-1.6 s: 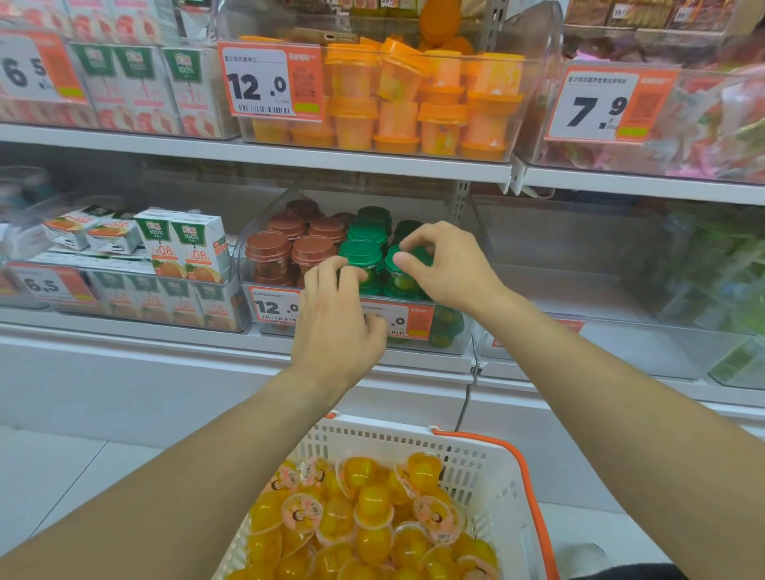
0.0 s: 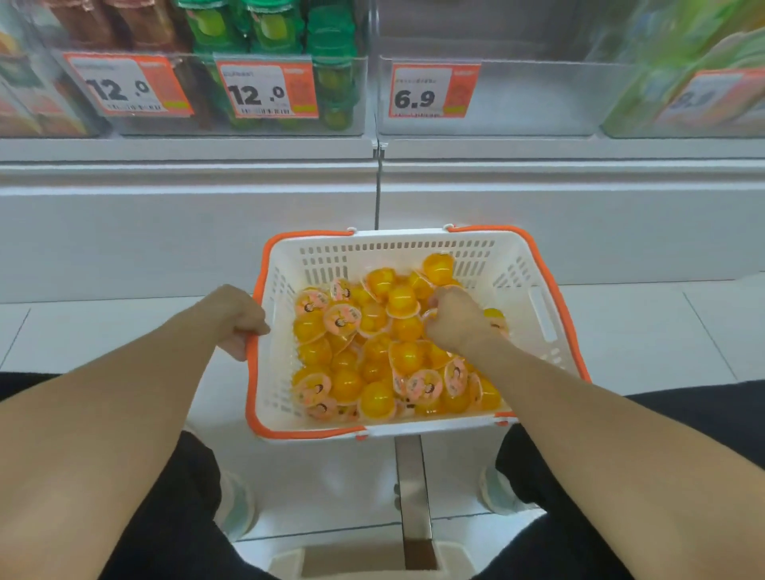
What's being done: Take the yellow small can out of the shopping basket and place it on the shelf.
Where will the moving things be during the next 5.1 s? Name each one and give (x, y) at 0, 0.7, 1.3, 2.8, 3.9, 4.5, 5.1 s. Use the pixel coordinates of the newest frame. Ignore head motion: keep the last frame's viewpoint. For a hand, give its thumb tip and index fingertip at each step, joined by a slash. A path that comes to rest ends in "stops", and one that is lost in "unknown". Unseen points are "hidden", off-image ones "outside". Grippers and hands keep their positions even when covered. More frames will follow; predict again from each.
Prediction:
white shopping basket with orange handles: (409, 332) (462, 320) stops
yellow jelly cup with pink lid: hidden hidden (481, 274) (477, 124) (398, 54) (391, 18) (394, 20)
yellow jelly cup with pink lid: hidden hidden (386, 289) (477, 159) (436, 92) (441, 85) (501, 99)
left hand: (267, 329)/(260, 339) (370, 283)/(361, 254) (397, 311)/(385, 281) (525, 102)/(512, 133) (422, 36)/(460, 89) (437, 51)/(467, 78) (508, 86)/(497, 104)
right hand: (431, 319)/(432, 307) (446, 335)/(445, 327) (453, 273)/(469, 267) (520, 99)/(523, 86) (399, 31)/(412, 33) outside/(421, 1) (530, 121)/(541, 114)

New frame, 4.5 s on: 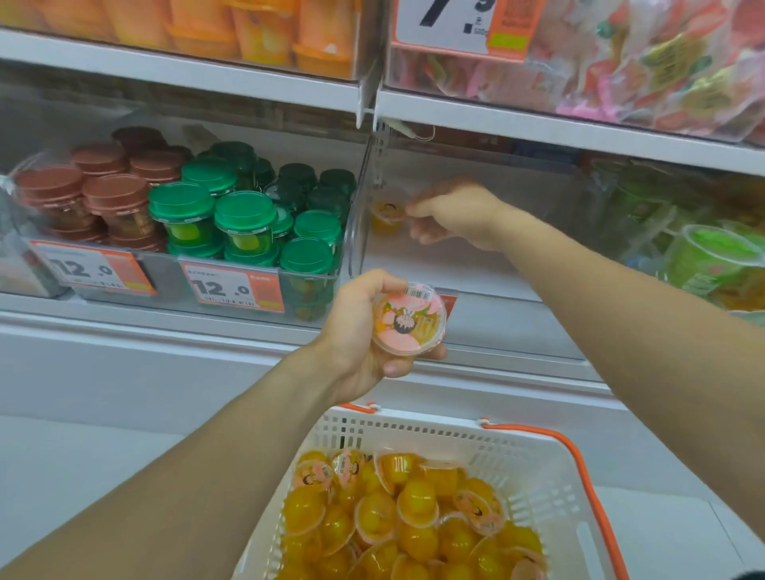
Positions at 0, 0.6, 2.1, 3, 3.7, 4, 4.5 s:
yellow jelly cup with pink lid: (409, 319) (467, 352) (386, 239) stops
yellow jelly cup with pink lid: hidden hidden hidden hidden outside outside (459, 415)
yellow jelly cup with pink lid: hidden hidden hidden hidden (337, 517) (322, 461) (376, 429)
left hand: (406, 290)/(438, 317) (478, 342)/(467, 354) (376, 282)/(397, 314) outside/(335, 577) (330, 494)/(321, 505) (332, 434)/(324, 435) (375, 397)/(388, 412)
right hand: (406, 213)/(411, 214) (501, 392)/(515, 383) (406, 234)/(408, 251) (441, 569)/(437, 552) outside (427, 578)/(452, 559) (468, 395)/(477, 405)

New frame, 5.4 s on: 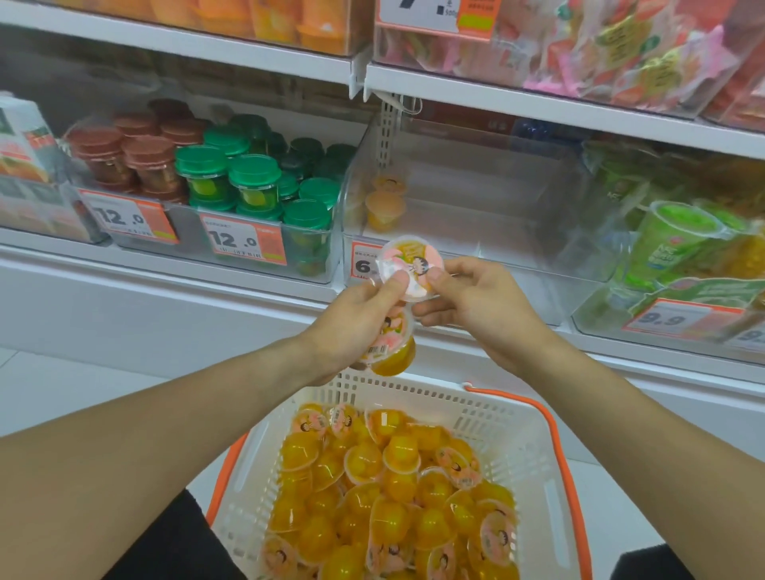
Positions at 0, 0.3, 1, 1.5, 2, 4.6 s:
yellow jelly cup with pink lid: (410, 267) (419, 191) (377, 230) stops
yellow jelly cup with pink lid: (390, 341) (394, 339) (390, 304) (399, 291) (398, 282) (424, 197)
left hand: (411, 265)/(419, 291) (393, 270)/(409, 294) (375, 266)/(382, 280) (386, 259)/(384, 279) (400, 244)/(402, 264) (344, 530)/(339, 511)
right hand: (428, 271)/(423, 279) (442, 188)/(436, 196) (385, 236)/(390, 244) (391, 228)/(394, 239) (401, 298)/(411, 295) (378, 530)/(394, 496)

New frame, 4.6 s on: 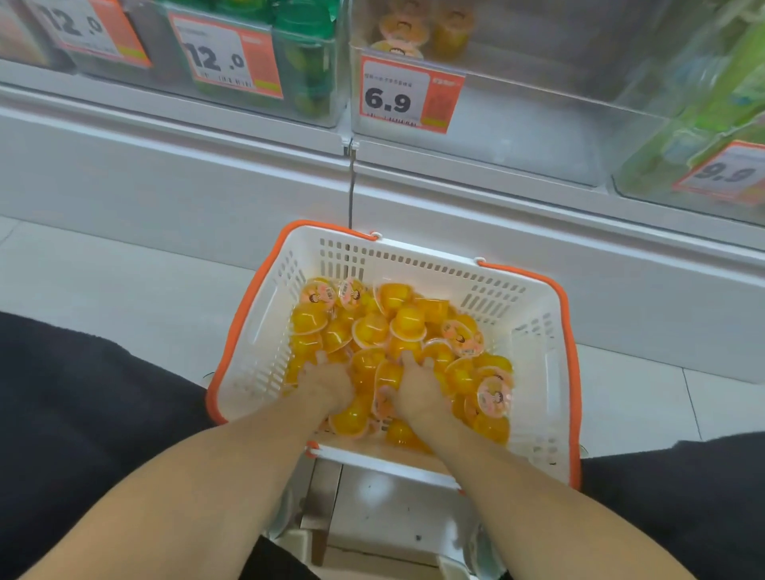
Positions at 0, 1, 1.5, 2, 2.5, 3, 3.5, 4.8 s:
yellow jelly cup with pink lid: hidden (454, 200) (459, 162) (452, 26) (458, 72) (452, 49) stops
yellow jelly cup with pink lid: hidden (354, 257) (376, 233) (430, 167) (401, 95) (400, 75) (415, 67) (450, 76)
left hand: (351, 384)/(348, 371) (409, 195)/(404, 252) (461, 152)/(454, 196) (460, 34)/(481, 50) outside/(405, 17) outside/(409, 14) outside/(427, 3) (422, 195)/(419, 207)
right hand: (383, 386)/(400, 360) (478, 187)/(420, 205) (482, 109)/(432, 190) (457, 32)/(465, 52) (476, 72)/(467, 71) (460, 58)/(451, 68) (437, 15)/(436, 32) (544, 29)/(533, 44)

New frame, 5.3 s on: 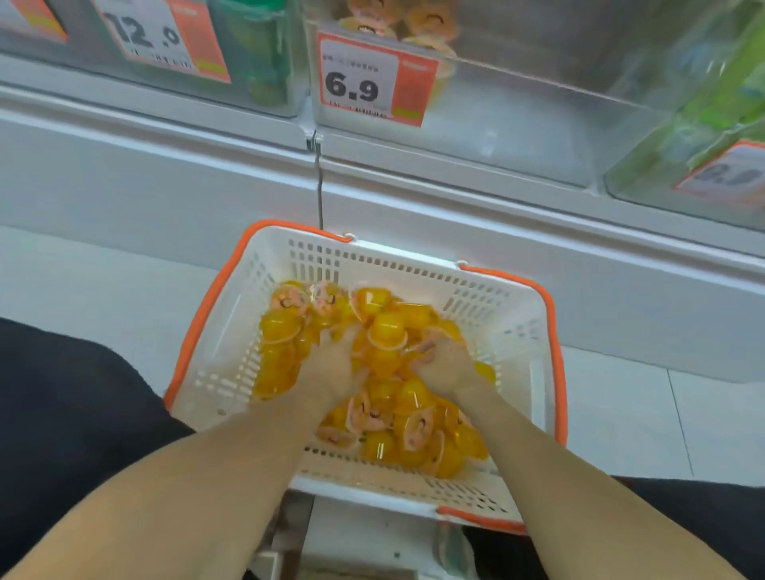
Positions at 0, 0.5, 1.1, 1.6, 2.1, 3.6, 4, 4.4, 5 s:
yellow jelly cup with pink lid: hidden hidden (406, 356) (437, 274) (458, 266) (496, 9) (487, 21) (489, 20) (486, 26)
yellow jelly cup with pink lid: hidden hidden (350, 329) (359, 320) (394, 297) (414, 55) (405, 70) (405, 51) (407, 48)
left hand: (368, 371)/(361, 327) (365, 353)/(360, 325) (344, 302)/(365, 326) (392, 259)/(402, 313) (462, 256)/(437, 272) outside/(463, 34) outside/(437, 76) outside/(434, 63) outside/(437, 56)
right hand: (414, 362)/(413, 357) (382, 348)/(386, 317) (395, 359)/(413, 339) (445, 252)/(421, 292) (474, 216)/(442, 305) (485, 12)/outside (476, 4)/outside outside (489, 28)/(486, 20)

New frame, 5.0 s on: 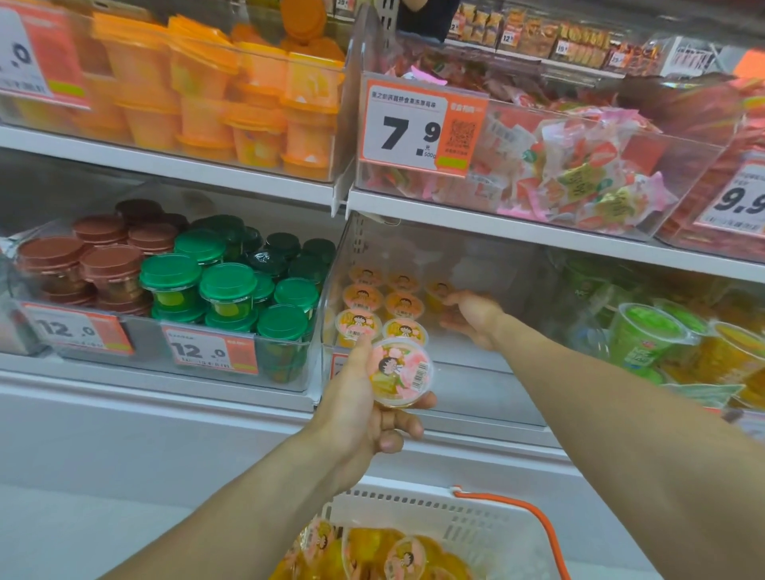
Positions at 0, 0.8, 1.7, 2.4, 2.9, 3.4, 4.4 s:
yellow jelly cup with pink lid: (399, 372) (419, 376) (445, 324) (445, 317) stops
yellow jelly cup with pink lid: hidden hidden hidden hidden hidden outside (435, 551)
left hand: (370, 335)/(419, 365) (383, 321)/(453, 354) (373, 337)/(381, 343) (376, 330)/(380, 347) outside outside (448, 551)/(405, 567)
right hand: (443, 303)/(440, 298) (444, 384)/(415, 353) (455, 332)/(454, 325) (475, 297)/(479, 298) outside/(425, 555) outside (405, 484)/(417, 542)

